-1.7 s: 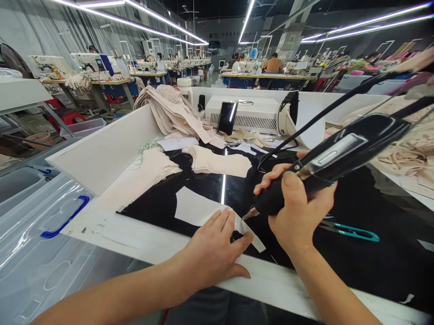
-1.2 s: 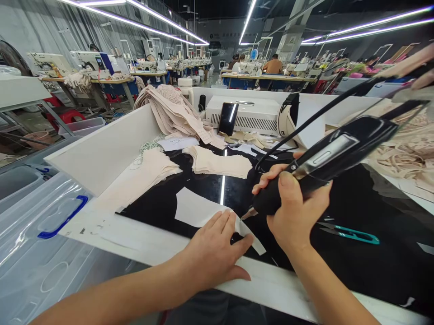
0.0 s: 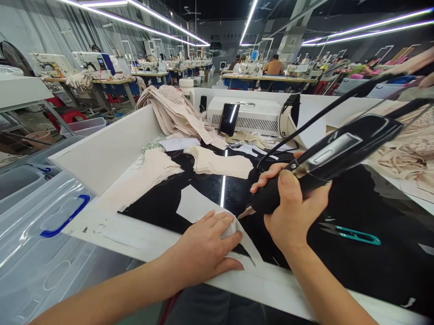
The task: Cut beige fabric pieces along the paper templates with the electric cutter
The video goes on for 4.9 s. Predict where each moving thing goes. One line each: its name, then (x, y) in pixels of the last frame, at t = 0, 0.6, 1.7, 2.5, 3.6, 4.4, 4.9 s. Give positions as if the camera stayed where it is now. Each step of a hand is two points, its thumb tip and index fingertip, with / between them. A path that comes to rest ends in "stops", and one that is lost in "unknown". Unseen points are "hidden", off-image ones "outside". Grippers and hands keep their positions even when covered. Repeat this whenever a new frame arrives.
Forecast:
black electric cutter: (325, 162) (320, 156) (367, 188) (362, 189) (331, 171) (356, 193) (353, 192)
beige fabric piece: (209, 209) (227, 222) (216, 213) (220, 210) (224, 211) (234, 245) (234, 254)
left hand: (245, 271)/(240, 234) (216, 226)/(227, 227) (239, 244)/(237, 250) (233, 240)/(243, 239) (235, 245)/(247, 240) (242, 255)/(242, 252) (234, 248)/(241, 243)
right hand: (275, 166)/(290, 167) (271, 161)/(291, 162) (296, 193)/(310, 180) (298, 192)/(316, 179) (276, 172)/(298, 166) (289, 189)/(312, 181) (291, 188)/(311, 177)

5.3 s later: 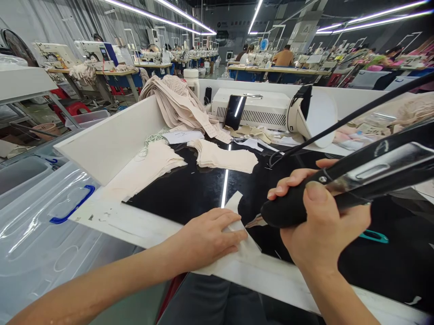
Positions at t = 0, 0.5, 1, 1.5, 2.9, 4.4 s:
black electric cutter: (359, 179) (366, 183) (379, 177) (374, 178) (347, 165) (323, 150)
beige fabric piece: (236, 246) (246, 246) (222, 251) (222, 255) (224, 249) (228, 248)
left hand: (240, 246)/(244, 235) (247, 262)/(246, 237) (234, 223)/(238, 221) (232, 241)/(240, 231) (237, 220)/(241, 217) (230, 222)/(237, 218)
right hand: (295, 173)/(317, 167) (292, 179)/(320, 169) (302, 182)/(317, 171) (301, 180)/(317, 174) (281, 168)/(301, 166) (274, 151)/(292, 157)

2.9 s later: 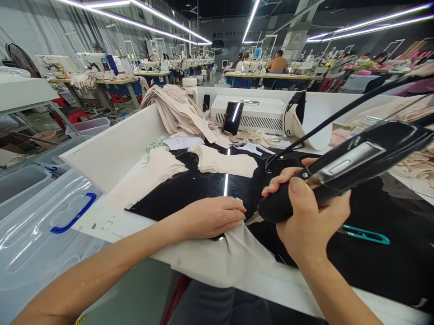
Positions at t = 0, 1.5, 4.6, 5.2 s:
black electric cutter: (342, 170) (317, 155) outside outside
teal thread snips: (361, 235) (361, 235) (270, 244) (254, 251)
beige fabric piece: (227, 255) (232, 254) (216, 260) (214, 266)
left hand: (240, 224)/(244, 222) (233, 227)/(240, 223) (256, 250)/(236, 243) (255, 256)/(241, 255)
right hand: (281, 173)/(300, 170) (273, 156)/(291, 162) (269, 223)/(238, 229) (254, 252)/(230, 246)

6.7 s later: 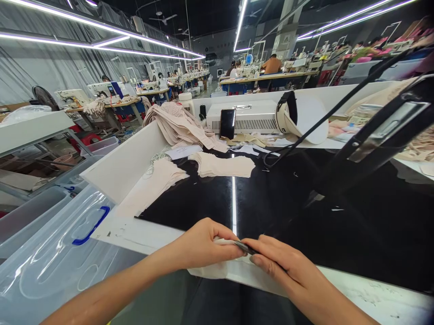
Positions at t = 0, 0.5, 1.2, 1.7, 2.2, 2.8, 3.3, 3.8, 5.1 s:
teal thread snips: (248, 249) (248, 252) (247, 254) (247, 255) (263, 246) (260, 252) (294, 237) (335, 219) (335, 219)
beige fabric piece: (214, 269) (219, 273) (221, 277) (220, 279) (219, 279) (204, 261) (211, 256) (229, 229) (219, 166)
left hand: (249, 257)/(237, 264) (254, 266)/(230, 266) (254, 270)/(227, 269) (254, 270)/(224, 269) (245, 278)/(233, 280) (229, 242)/(223, 247) (232, 225)/(228, 228) (233, 200)/(232, 203) (208, 171)/(210, 176)
right hand: (244, 249)/(231, 255) (244, 250)/(237, 265) (242, 251)/(230, 259) (241, 253)/(233, 263) (258, 246)/(244, 241) (259, 255)/(241, 245) unknown

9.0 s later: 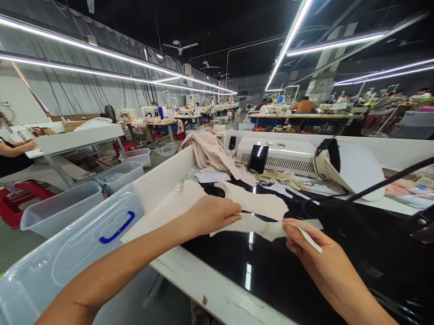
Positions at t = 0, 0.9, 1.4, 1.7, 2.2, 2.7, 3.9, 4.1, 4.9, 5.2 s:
black electric cutter: hidden hidden hidden hidden (345, 195) (332, 188) (327, 188) (332, 187) (326, 189) (322, 189)
beige fabric piece: (254, 226) (253, 259) (260, 263) (265, 268) (252, 284) (252, 287) stops
left hand: (239, 220)/(230, 225) (268, 269)/(260, 265) (277, 275)/(268, 273) (281, 279)/(272, 282) (279, 277)/(281, 284) (274, 275)/(279, 284) (279, 276)/(278, 281) (275, 277)/(277, 281) (274, 277)/(278, 286) (276, 276)/(277, 287)

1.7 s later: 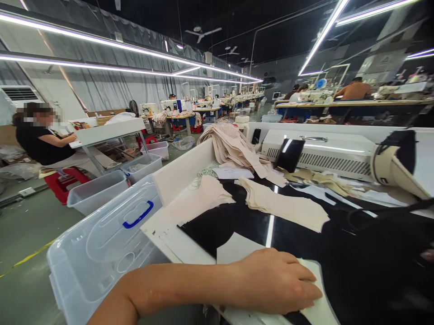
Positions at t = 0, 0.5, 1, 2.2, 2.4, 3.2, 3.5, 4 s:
beige fabric piece: (288, 278) (275, 291) (276, 293) (275, 293) (273, 293) (275, 295) stops
left hand: (311, 295)/(297, 296) (309, 293)/(310, 301) (302, 290)/(308, 301) (310, 293)/(307, 297) (303, 292)/(306, 297) (302, 292)/(307, 302) (305, 292)/(305, 303) (305, 294)/(304, 302)

